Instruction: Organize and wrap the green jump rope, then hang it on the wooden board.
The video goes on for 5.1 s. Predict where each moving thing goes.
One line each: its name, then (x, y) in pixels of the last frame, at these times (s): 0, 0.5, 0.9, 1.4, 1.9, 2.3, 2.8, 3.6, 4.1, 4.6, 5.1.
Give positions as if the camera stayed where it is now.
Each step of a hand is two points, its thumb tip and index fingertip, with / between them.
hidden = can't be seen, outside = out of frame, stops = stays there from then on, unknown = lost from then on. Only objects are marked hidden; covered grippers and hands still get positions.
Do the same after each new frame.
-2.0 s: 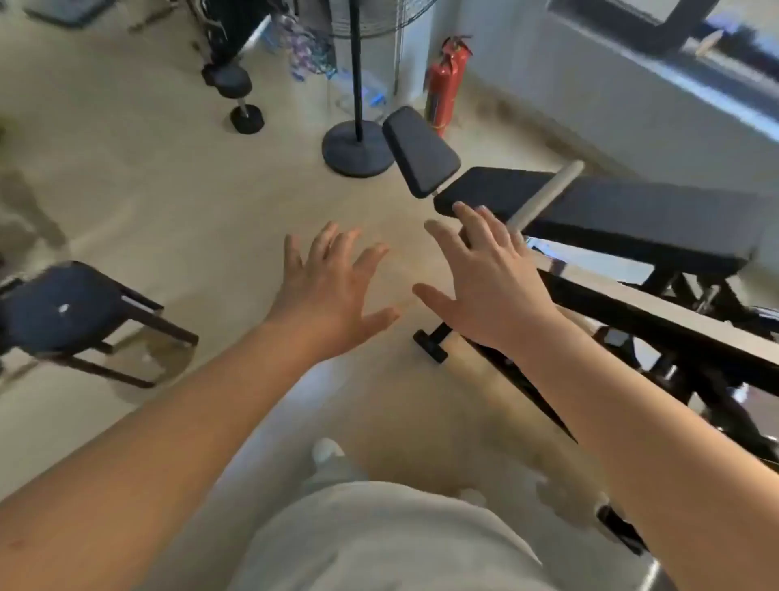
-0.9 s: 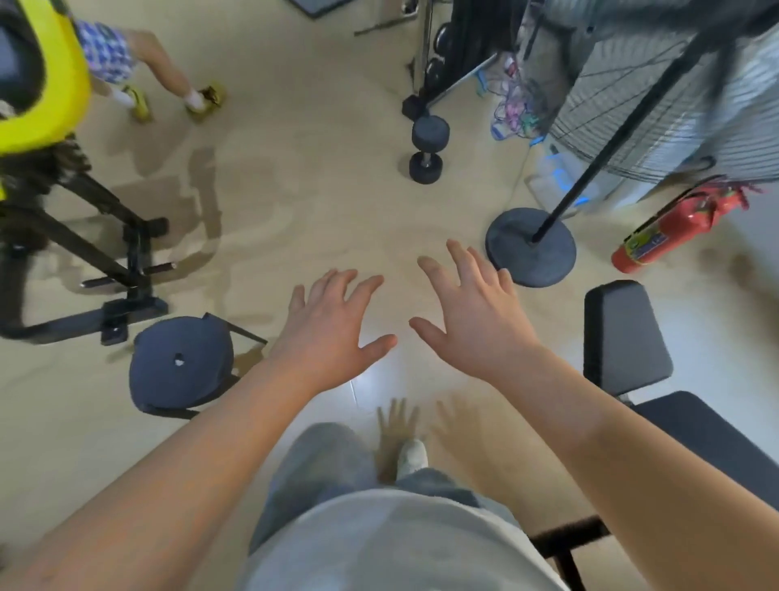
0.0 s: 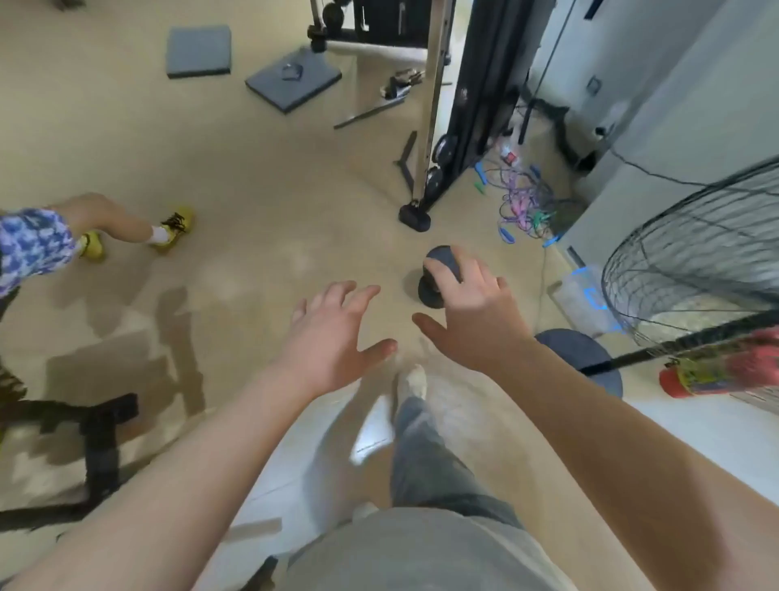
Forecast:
green-handled jump rope with blue cord: (536, 219) (536, 219) (536, 219) (536, 219) (536, 219) (536, 219) (536, 219) (541, 219) (544, 212) (538, 187) (546, 167)
left hand: (395, 337)/(374, 279) (406, 131)/(390, 104) (443, 67)/(439, 56) (531, 49)/(543, 39) (608, 58)/(607, 49) (587, 101)/(587, 96) (534, 179)/(534, 177) (519, 200)/(520, 199) (517, 201)/(518, 200) (530, 176)/(537, 168) (554, 145)/(552, 149)
right hand: (418, 323)/(434, 271) (411, 139)/(420, 108) (454, 83)/(472, 61) (537, 56)/(564, 46) (615, 67)/(631, 57) (587, 104)/(599, 100) (547, 180)/(551, 180) (522, 202)/(525, 206) (531, 205)/(528, 206) (549, 176)/(544, 171) (559, 147)/(557, 138)

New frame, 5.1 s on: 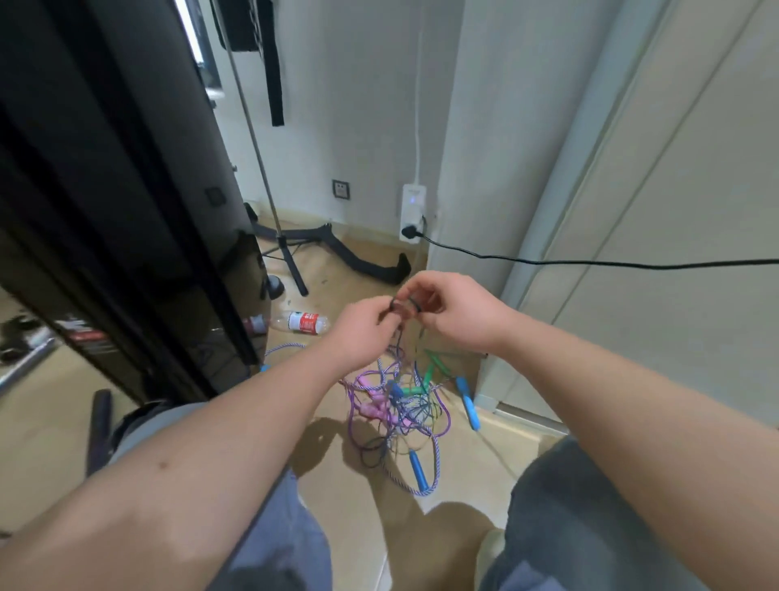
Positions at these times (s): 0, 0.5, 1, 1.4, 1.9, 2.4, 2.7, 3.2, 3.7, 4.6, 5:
green-handled jump rope with blue cord: (411, 356) (414, 324) (403, 309) (394, 319) (395, 323) (398, 322) (399, 318) (387, 319) (405, 315) (394, 327) (388, 344)
left hand: (398, 311)/(403, 323) (420, 235)/(435, 250) (405, 252)/(375, 247) (389, 316)/(397, 327) (372, 257)/(386, 260) (391, 295)/(398, 308) (381, 255)/(390, 267) (348, 232)/(363, 239) (390, 270)/(418, 303) (396, 290)/(410, 338) (388, 293)/(400, 298)
right hand: (421, 315)/(400, 301) (400, 323)/(408, 335) (401, 267)/(402, 275) (427, 239)/(424, 249) (384, 322)/(382, 331) (402, 288)/(403, 277) (383, 340)/(388, 337) (382, 325)/(394, 336) (415, 253)/(412, 264) (400, 275)/(396, 283) (390, 292)/(392, 314)

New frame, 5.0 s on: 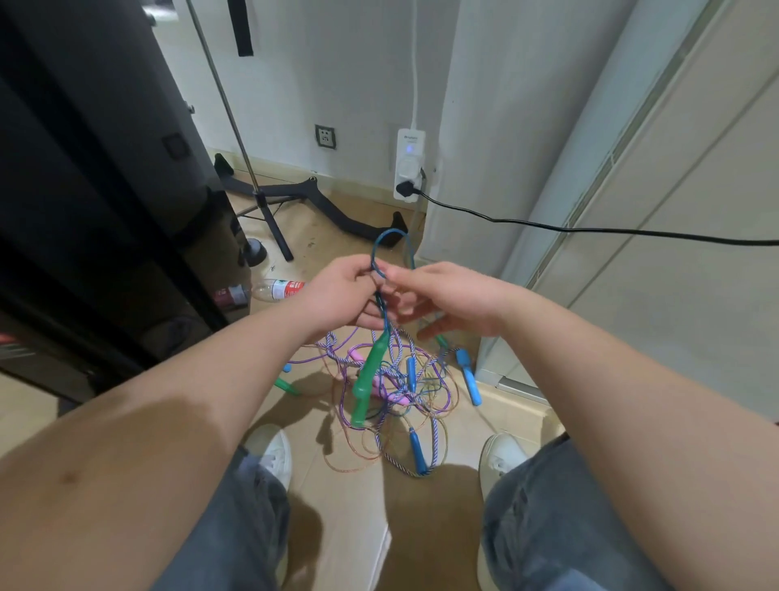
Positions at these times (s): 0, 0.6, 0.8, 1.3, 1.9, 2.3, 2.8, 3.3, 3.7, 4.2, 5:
green-handled jump rope with blue cord: (382, 331) (392, 308) (401, 308) (415, 326) (414, 319) (410, 319) (410, 315) (409, 301) (408, 290) (401, 292) (377, 259)
left hand: (381, 272)/(396, 277) (364, 256)/(363, 252) (344, 243)/(355, 264) (333, 255)/(338, 257) (389, 318)/(401, 295) (379, 298)/(392, 294) (392, 313)/(401, 305) (381, 295)/(388, 298) (375, 258)/(379, 280) (364, 241)/(374, 267) (363, 284)/(376, 284)
right hand: (384, 272)/(386, 298) (382, 312)/(382, 318) (387, 339)/(388, 332) (404, 350)/(409, 338) (398, 342)/(393, 318) (399, 340)/(406, 333) (398, 330)/(400, 333) (405, 326)/(404, 322) (411, 309)/(416, 319) (406, 309)/(403, 318) (375, 282)/(382, 291)

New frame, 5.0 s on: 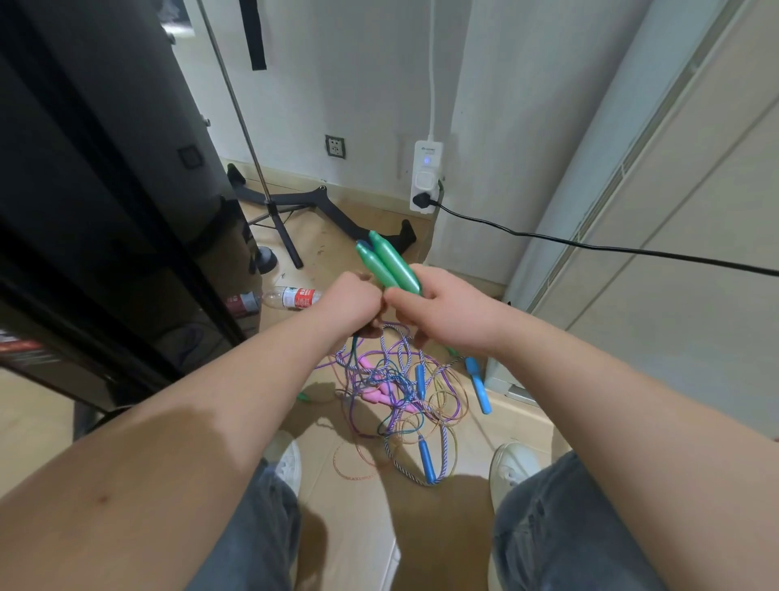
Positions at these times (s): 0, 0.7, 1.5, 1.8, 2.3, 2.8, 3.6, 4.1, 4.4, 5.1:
green-handled jump rope with blue cord: (389, 268) (385, 349) (411, 337) (377, 318) (416, 297) (404, 267) (397, 273) (396, 346) (385, 300) (372, 326)
left hand: (375, 292)/(388, 292) (410, 313)/(380, 330) (426, 307)/(378, 327) (381, 276)/(350, 310) (439, 313)/(393, 334) (380, 286)/(364, 324) (376, 284)/(369, 315) (418, 303)/(376, 323) (373, 294)/(361, 319) (388, 278)/(350, 314)
right hand: (388, 291)/(394, 300) (403, 356)/(411, 354) (435, 341)/(439, 342) (386, 341)/(400, 338) (435, 312)/(439, 305) (407, 291)/(414, 287) (397, 294)/(401, 290) (408, 358)/(416, 351) (388, 324)/(382, 320) (380, 343)/(382, 337)

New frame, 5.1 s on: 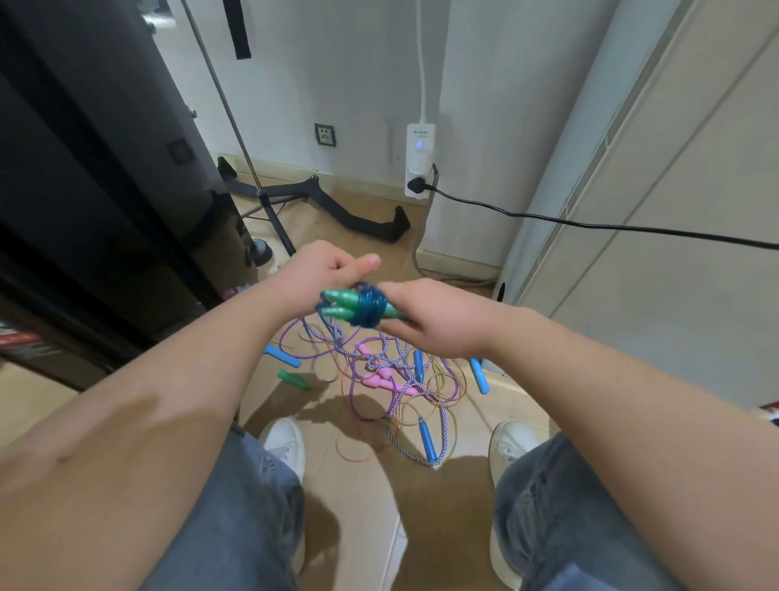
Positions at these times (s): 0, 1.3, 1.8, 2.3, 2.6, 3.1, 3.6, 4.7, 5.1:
green-handled jump rope with blue cord: (364, 306) (398, 327) (390, 249) (395, 255) (389, 259) (398, 278) (401, 279) (397, 262) (402, 274)
left hand: (378, 258)/(343, 295) (404, 295)/(364, 312) (362, 249)/(356, 287) (382, 267)/(380, 287) (378, 240)/(386, 270) (391, 271)/(405, 256) (389, 263)/(382, 260) (390, 245)/(392, 238) (389, 251)/(395, 247)
right hand: (373, 322)/(375, 316) (413, 334)/(420, 327) (385, 267)/(396, 275) (432, 274)/(428, 245) (429, 271)/(420, 223) (404, 247)/(393, 242) (406, 256)/(401, 245) (413, 245)/(399, 230) (409, 248)/(399, 233)

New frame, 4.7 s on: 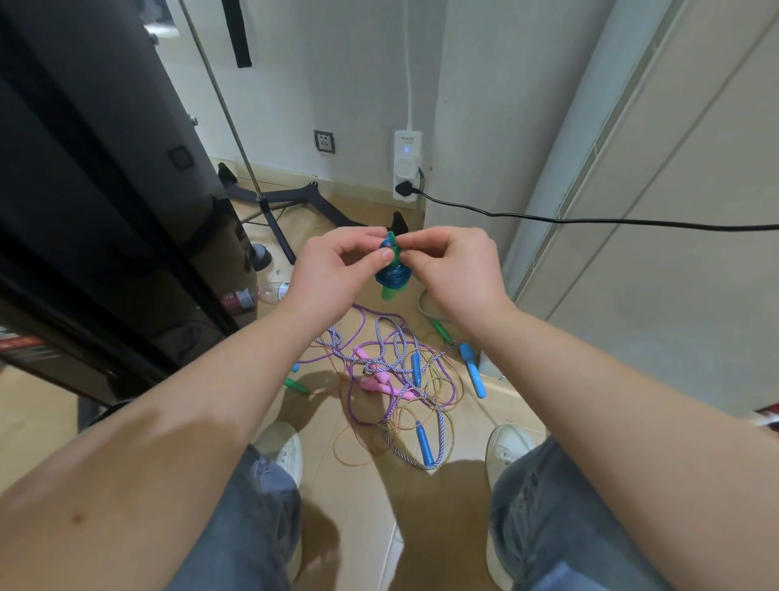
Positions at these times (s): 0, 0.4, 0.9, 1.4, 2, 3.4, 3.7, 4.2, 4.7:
green-handled jump rope with blue cord: (392, 268) (397, 280) (402, 282) (409, 300) (405, 301) (412, 318) (415, 328) (404, 326) (399, 280)
left hand: (385, 252)/(387, 245) (384, 257)/(390, 254) (389, 262)/(395, 246) (391, 268)/(403, 258) (384, 258)/(400, 279) (338, 266)/(352, 260) (344, 271)/(358, 262) (384, 302)/(391, 288) (393, 244)/(388, 239)
right hand: (407, 252)/(394, 238) (404, 254)/(394, 240) (407, 257)/(405, 234) (404, 279)/(397, 261) (376, 291)/(382, 263) (372, 314)/(388, 299) (383, 301)/(385, 300) (393, 288)/(397, 297) (394, 238)/(409, 252)

